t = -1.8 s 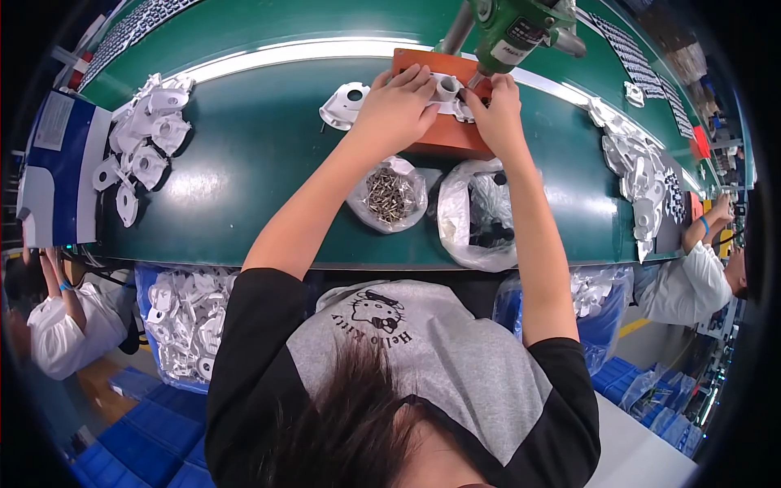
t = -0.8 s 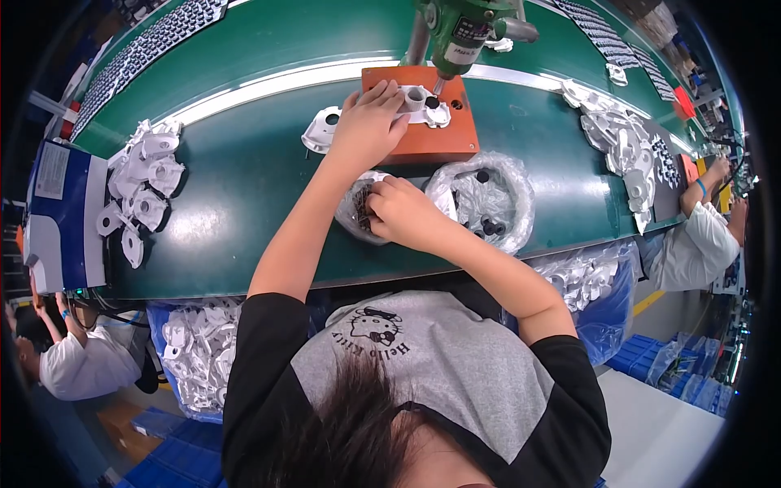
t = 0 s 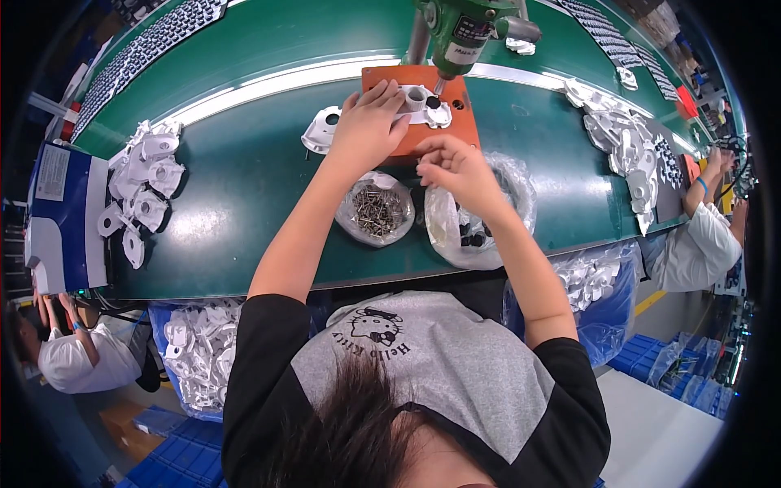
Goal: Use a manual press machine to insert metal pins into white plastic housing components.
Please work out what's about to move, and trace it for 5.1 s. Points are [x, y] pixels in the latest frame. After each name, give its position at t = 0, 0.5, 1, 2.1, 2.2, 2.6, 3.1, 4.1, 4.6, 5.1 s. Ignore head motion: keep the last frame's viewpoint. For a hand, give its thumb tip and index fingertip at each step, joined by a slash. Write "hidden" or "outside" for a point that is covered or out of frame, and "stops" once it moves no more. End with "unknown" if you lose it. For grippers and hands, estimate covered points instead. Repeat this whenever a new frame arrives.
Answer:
metal pin: [420, 160] [445, 146] [449, 104] [440, 94] [441, 93] [448, 87] [444, 90] stops
right hand: [419, 168]/[415, 154] [449, 141]/[451, 136] [454, 106]/[457, 102] [443, 95]/[448, 93] [446, 94]/[449, 92] stops

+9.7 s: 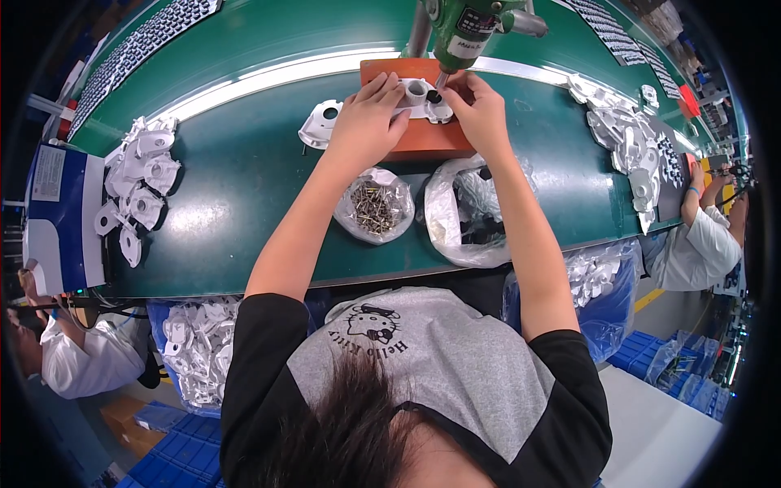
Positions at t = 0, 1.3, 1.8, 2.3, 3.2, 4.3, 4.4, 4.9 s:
white plastic housing assembly: [417, 100] [417, 100] [417, 100] [417, 100] [348, 54] [379, 2] [379, 2] hidden
press lever with red knob: hidden hidden outside [599, 58] outside stops
white plastic housing plate: [146, 207] [146, 207] [146, 207] [146, 207] [146, 207] [167, 201] [212, 180] [484, 223]
white plastic housing with tube socket: hidden hidden hidden hidden hidden [594, 171] [577, 198] [492, 206]
right hand: [445, 89]/[448, 86] [436, 115]/[438, 98] outside [649, 120]/[628, 120] [563, 99]/[566, 86] [618, 178]/[612, 169] [606, 186]/[592, 173] [517, 165]/[501, 164]

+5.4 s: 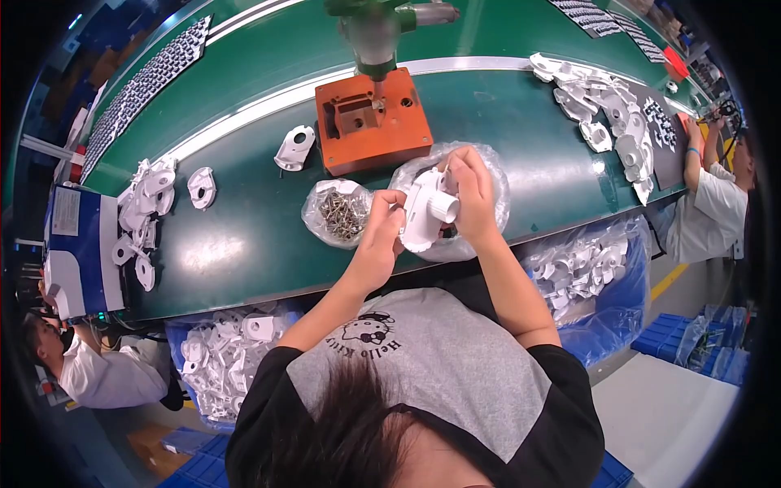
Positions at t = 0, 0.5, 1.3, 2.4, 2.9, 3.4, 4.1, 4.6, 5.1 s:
white plastic housing plate: [416, 217] [362, 152] [358, 117] [366, 118] stops
white plastic housing with tube socket: [441, 205] [379, 136] [365, 107] stops
black round cap: hidden hidden [450, 175] [381, 105] stops
metal pin: hidden hidden hidden hidden hidden [427, 125] [469, 131] hidden hidden
left hand: [395, 207]/[407, 197] [342, 128]/[350, 137] [345, 106]/[340, 88] [356, 117]/[345, 96] stops
right hand: [454, 158]/[444, 169] [460, 197]/[465, 187] [457, 177]/[443, 164] [358, 213]/[352, 206] [350, 210]/[348, 204] [426, 124]/[428, 120] [457, 127]/[459, 125] [448, 124]/[456, 120] [446, 136]/[437, 123]

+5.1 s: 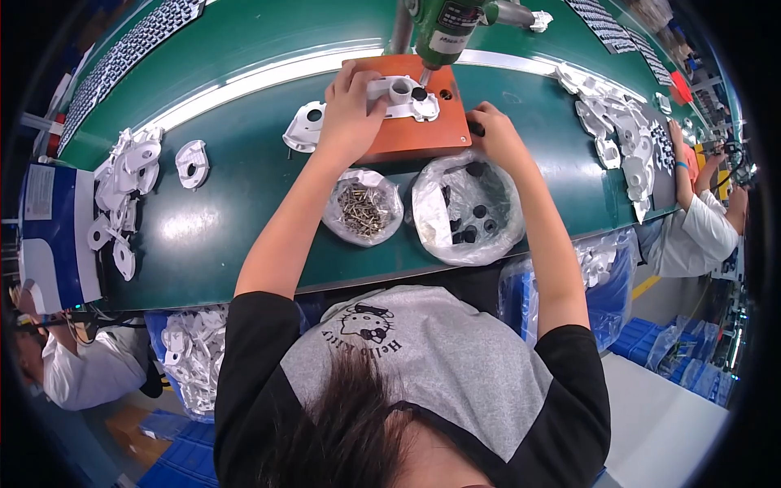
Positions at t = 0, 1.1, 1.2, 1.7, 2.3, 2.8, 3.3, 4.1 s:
metal pin: hidden [463, 91] [445, 83] [424, 88] stops
right hand: [470, 132]/[462, 118] [467, 89]/[468, 78] [450, 83]/[449, 75] [424, 88]/[429, 85] [435, 109]/[426, 96] [443, 106]/[434, 97] stops

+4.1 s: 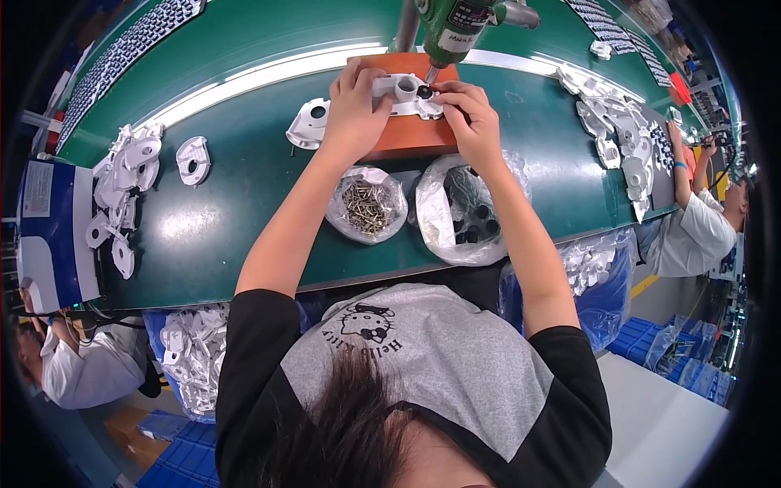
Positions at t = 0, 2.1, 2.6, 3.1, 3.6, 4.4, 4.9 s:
press lever with red knob: hidden hidden outside [588, 6] [583, 107] outside outside
white plastic housing plate: [405, 102] [405, 102] [405, 102] [405, 102] [405, 102] [359, 98] [302, 30]
white plastic housing with tube socket: [406, 89] [406, 89] [406, 89] [406, 89] [406, 89] [376, 97] [306, 26]
right hand: [449, 105]/[437, 98] [465, 91]/[456, 82] outside [652, 5]/[657, 21] [596, 255]/[567, 207] outside [592, 150]/[610, 141]

